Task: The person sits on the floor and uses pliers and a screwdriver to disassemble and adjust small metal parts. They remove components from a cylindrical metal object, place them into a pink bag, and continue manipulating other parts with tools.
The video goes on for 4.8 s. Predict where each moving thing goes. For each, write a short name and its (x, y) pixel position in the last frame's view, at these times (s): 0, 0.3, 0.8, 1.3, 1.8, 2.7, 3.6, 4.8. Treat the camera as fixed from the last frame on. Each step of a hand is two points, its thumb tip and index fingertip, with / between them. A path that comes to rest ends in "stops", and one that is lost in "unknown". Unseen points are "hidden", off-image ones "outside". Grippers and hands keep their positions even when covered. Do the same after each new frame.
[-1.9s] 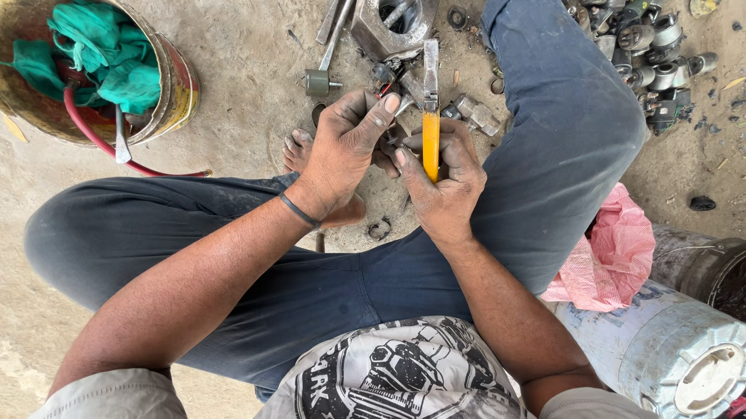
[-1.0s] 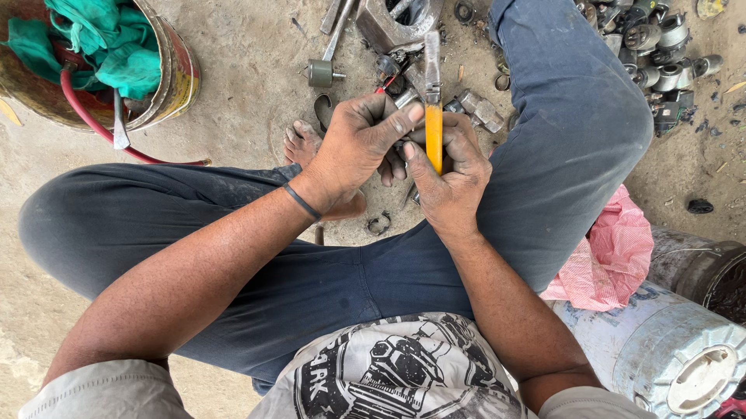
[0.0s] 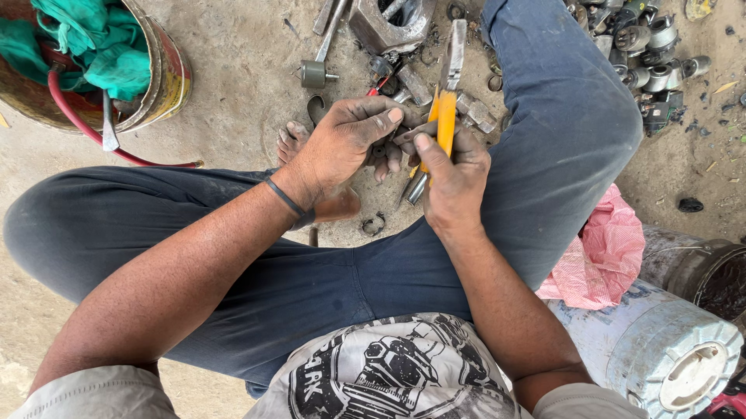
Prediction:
yellow-handled pliers: (446, 99) (502, 91) outside (429, 33) (426, 32) (434, 36) outside (278, 107)
small metal plunger pin assembly: (399, 136) (397, 108) (400, 97) (387, 85) (387, 77) (381, 75) hidden hidden
left hand: (395, 111)/(412, 126) (405, 116)/(412, 115) (389, 107)/(407, 92) (383, 90)/(391, 75) (374, 74)/(378, 72) (365, 68)/(373, 71) (387, 92)/(385, 104) (286, 72)/(295, 103)
right hand: (423, 140)/(425, 132) (473, 120)/(478, 100) outside (405, 85)/(409, 74) (402, 87)/(402, 71) (394, 86)/(405, 69) outside (635, 76)/(600, 79)

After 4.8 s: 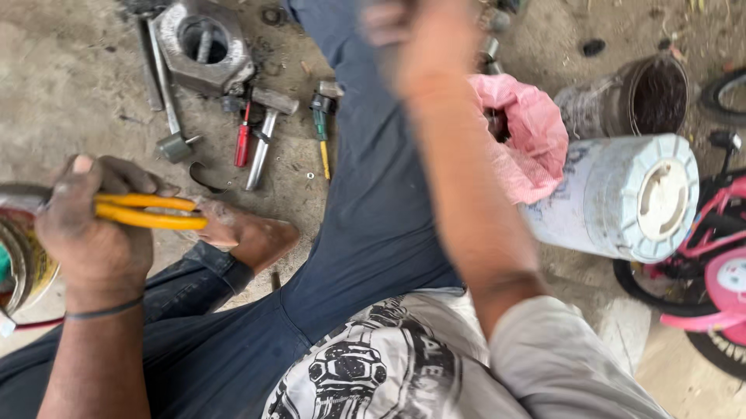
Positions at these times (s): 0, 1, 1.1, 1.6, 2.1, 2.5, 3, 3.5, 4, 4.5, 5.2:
yellow-handled pliers: (122, 209) (238, 149) (272, 125) (348, 12) (330, 22) (281, 104) (311, 166) stops
round black solenoid cap: hidden hidden hidden (238, 117) (224, 117) (199, 111) (279, 114) (242, 152) (322, 67) (289, 128) (266, 86)
copper terminal bolt: hidden hidden hidden hidden hidden hidden hidden hidden (232, 161) (245, 145) hidden
copper terminal bolt: hidden hidden hidden hidden hidden hidden hidden hidden (226, 182) (239, 166) hidden
left hand: (106, 177)/(135, 197) (204, 100)/(217, 88) (244, 76)/(238, 47) (261, 124)/(218, 116) (247, 129)/(217, 106) (230, 150)/(174, 86) (281, 156)/(254, 89) (174, 137)/(214, 96) (121, 162)/(225, 89) (191, 137)/(223, 83) (258, 154)/(255, 144)
right hand: outside/(398, 7) (245, 191)/(228, 132) (255, 152)/(243, 113) (309, 26)/(301, 48) (295, 38)/(291, 57) (287, 124)/(294, 108) (292, 50)/(248, 71) (223, 200)/(201, 99) (355, 30)/(309, 26) (274, 137)/(259, 111) (264, 100)/(266, 91)

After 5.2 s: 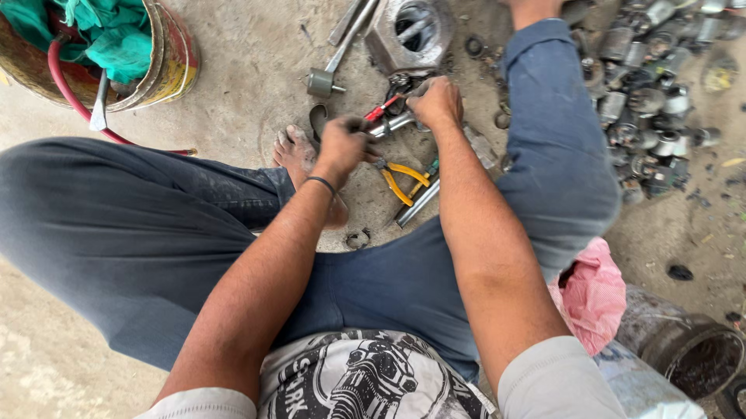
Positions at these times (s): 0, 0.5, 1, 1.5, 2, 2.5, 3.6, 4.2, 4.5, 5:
round black solenoid cap: (420, 91) (419, 88) (419, 86) (440, 66) (456, 130) (455, 129) (449, 121) (512, 118) stops
copper terminal bolt: hidden hidden hidden (429, 30) (452, 80) (447, 98) (439, 86) hidden hidden hidden
left hand: (368, 135)/(372, 125) (376, 149)/(379, 149) (375, 148)/(376, 148) (383, 99)/(389, 93) (371, 113)/(379, 105) (409, 95)/(421, 105) (420, 88)/(427, 103) (398, 92)/(394, 85) (389, 91)/(380, 85) (383, 97)/(379, 91)
right hand: (409, 100)/(417, 94) (407, 94)/(411, 88) (402, 86)/(410, 82) (425, 44)/(439, 34) (445, 109)/(471, 95) (455, 107)/(468, 81) (441, 97)/(453, 80) (536, 80)/(532, 77) (539, 84)/(530, 84) (540, 84)/(528, 84)

